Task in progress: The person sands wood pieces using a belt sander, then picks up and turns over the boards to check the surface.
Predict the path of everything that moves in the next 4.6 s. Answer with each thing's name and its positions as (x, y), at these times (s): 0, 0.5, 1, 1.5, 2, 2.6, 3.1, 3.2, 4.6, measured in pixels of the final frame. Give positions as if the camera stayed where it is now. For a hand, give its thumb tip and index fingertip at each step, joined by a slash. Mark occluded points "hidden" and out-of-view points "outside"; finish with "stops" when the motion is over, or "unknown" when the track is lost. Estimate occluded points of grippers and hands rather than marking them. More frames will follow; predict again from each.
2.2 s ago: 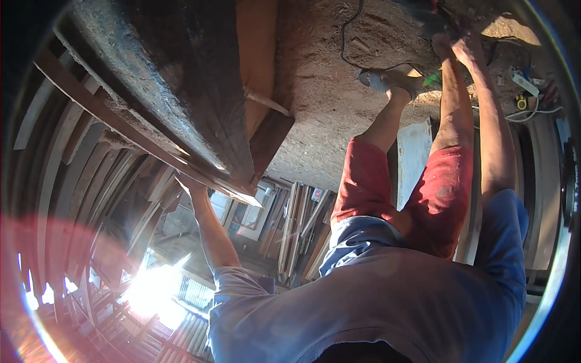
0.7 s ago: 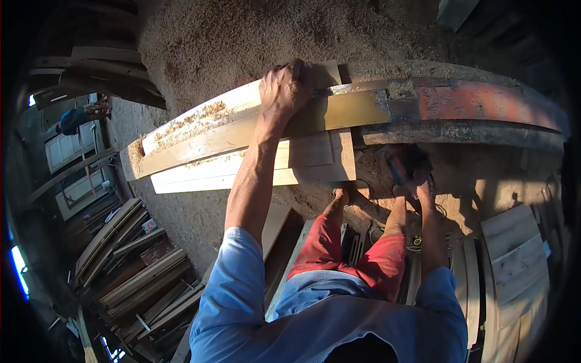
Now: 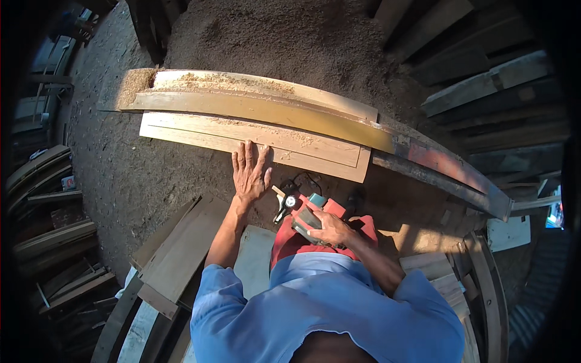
red electric hand planer: (307, 211) (326, 204) (353, 181) (337, 178) (317, 172) (268, 160) (230, 152) (226, 150) (175, 142)
left hand: (269, 170)/(265, 146) (291, 227)/(281, 226) (366, 201)/(347, 195) (351, 195)/(331, 188) (332, 191)/(313, 184) (287, 177)/(269, 173) (250, 169)/(234, 166) (246, 168)/(229, 165) (192, 159)/(182, 155)
right hand: (313, 230)/(314, 218) (343, 227)/(336, 211) (375, 205)/(368, 191) (360, 200)/(357, 188) (339, 195)/(340, 184) (289, 183)/(284, 170) (247, 174)/(245, 160) (241, 173)/(240, 159) (183, 162)/(189, 149)

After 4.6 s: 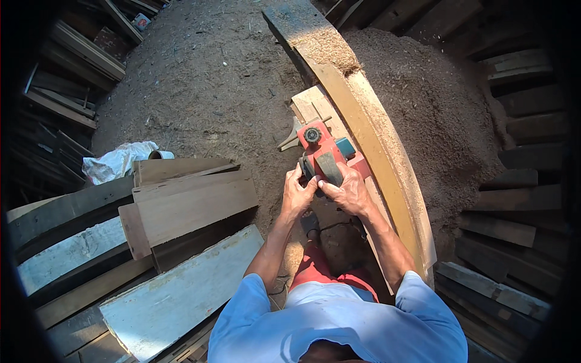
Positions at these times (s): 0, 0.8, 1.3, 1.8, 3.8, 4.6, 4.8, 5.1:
red electric hand planer: (322, 151) (280, 93) (287, 185) (357, 270) (371, 297) hidden hidden hidden
left hand: (319, 178)/(308, 160) (280, 115)/(282, 110) (282, 205)/(281, 199) (340, 185)/(339, 186) (327, 176)/(323, 175) (258, 239)/(242, 227) (149, 232)/(131, 237) (140, 229)/(131, 236)
right hand: (321, 182)/(332, 175) (276, 115)/(289, 109) (288, 207)/(290, 194) (355, 273)/(356, 276) (360, 299)/(359, 295) (403, 194)/(411, 187) stops

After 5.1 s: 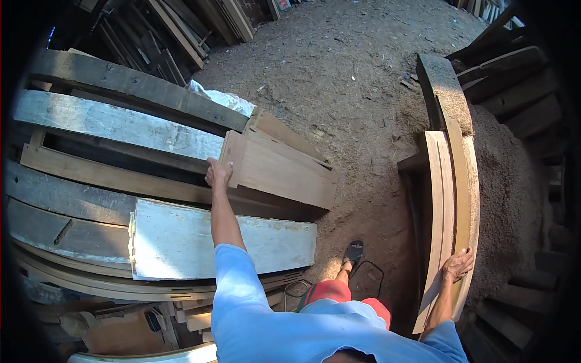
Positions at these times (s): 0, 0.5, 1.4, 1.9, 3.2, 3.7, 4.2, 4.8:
small grooved wooden block: (231, 158) (344, 190) (408, 205) (414, 209) (399, 209) (401, 209) (407, 206) (408, 161)
left hand: (231, 162)/(216, 164) (337, 180)/(342, 172) (400, 184)/(416, 195) (413, 195)/(422, 187) (397, 179)/(405, 190) (400, 182)/(407, 193) (412, 192)/(409, 190) (414, 144)/(412, 146)
right hand: (464, 249)/(471, 248) (464, 228)/(472, 230) (458, 228)/(468, 230) stops

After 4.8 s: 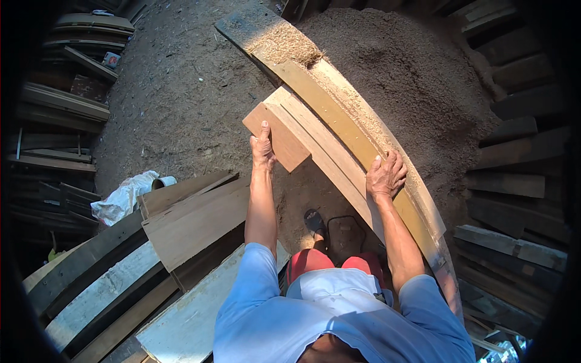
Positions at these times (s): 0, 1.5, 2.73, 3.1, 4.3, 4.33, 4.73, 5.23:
small grooved wooden block: (276, 137) (370, 257) (347, 231) (346, 219) (278, 138) (281, 143) (343, 214) (374, 248)
left hand: (266, 122)/(269, 121) (368, 247)/(363, 237) (339, 227)/(342, 216) (340, 212)/(338, 203) (273, 129)/(274, 124) (276, 134)/(277, 128) (341, 209)/(336, 200) (375, 246)/(366, 234)
right hand: (376, 161)/(391, 151) (384, 171)/(392, 157) (389, 172)/(395, 160) (389, 173)/(395, 161) (392, 178)/(399, 165) (391, 178)/(398, 165) (384, 170)/(392, 157) (384, 169)/(393, 154)

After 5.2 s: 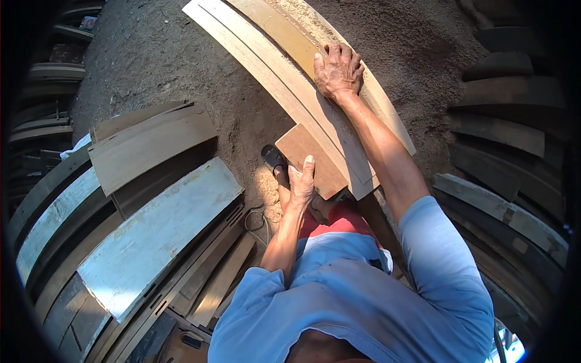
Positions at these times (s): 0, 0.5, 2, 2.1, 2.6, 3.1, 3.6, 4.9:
small grooved wooden block: (312, 162) (338, 193) (278, 122) (258, 102) (194, 32) (214, 54) (298, 148) (87, 177)
left hand: (312, 157)/(303, 145) (345, 193)/(343, 188) (288, 122)/(285, 117) (270, 104)/(270, 101) (199, 29)/(205, 32) (215, 52)/(217, 49) (302, 144)/(290, 134) (101, 186)/(87, 185)
right hand: (317, 59)/(331, 46) (323, 58)/(334, 45) (329, 67)/(337, 55) (329, 69)/(337, 57) (330, 70)/(338, 57) (322, 66)/(332, 53) (315, 60)/(328, 47) (350, 54)/(355, 50)

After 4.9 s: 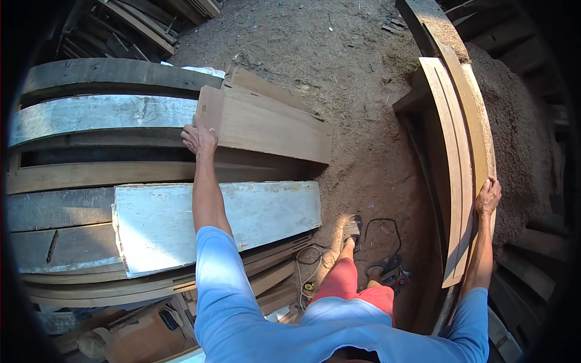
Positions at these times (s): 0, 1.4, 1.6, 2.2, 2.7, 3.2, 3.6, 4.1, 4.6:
small grooved wooden block: (209, 112) (224, 137) stops
left hand: (209, 131)/(192, 117) (452, 212)/(452, 212) (443, 241)/(456, 225) (441, 275)/(458, 258) (438, 282)/(446, 283) (481, 246)/(492, 226) (475, 251)/(493, 231) (472, 250)/(490, 233) (444, 280)/(454, 282)
right hand: (488, 180)/(490, 177) (463, 301)/(473, 300) (456, 301)/(468, 303) unknown

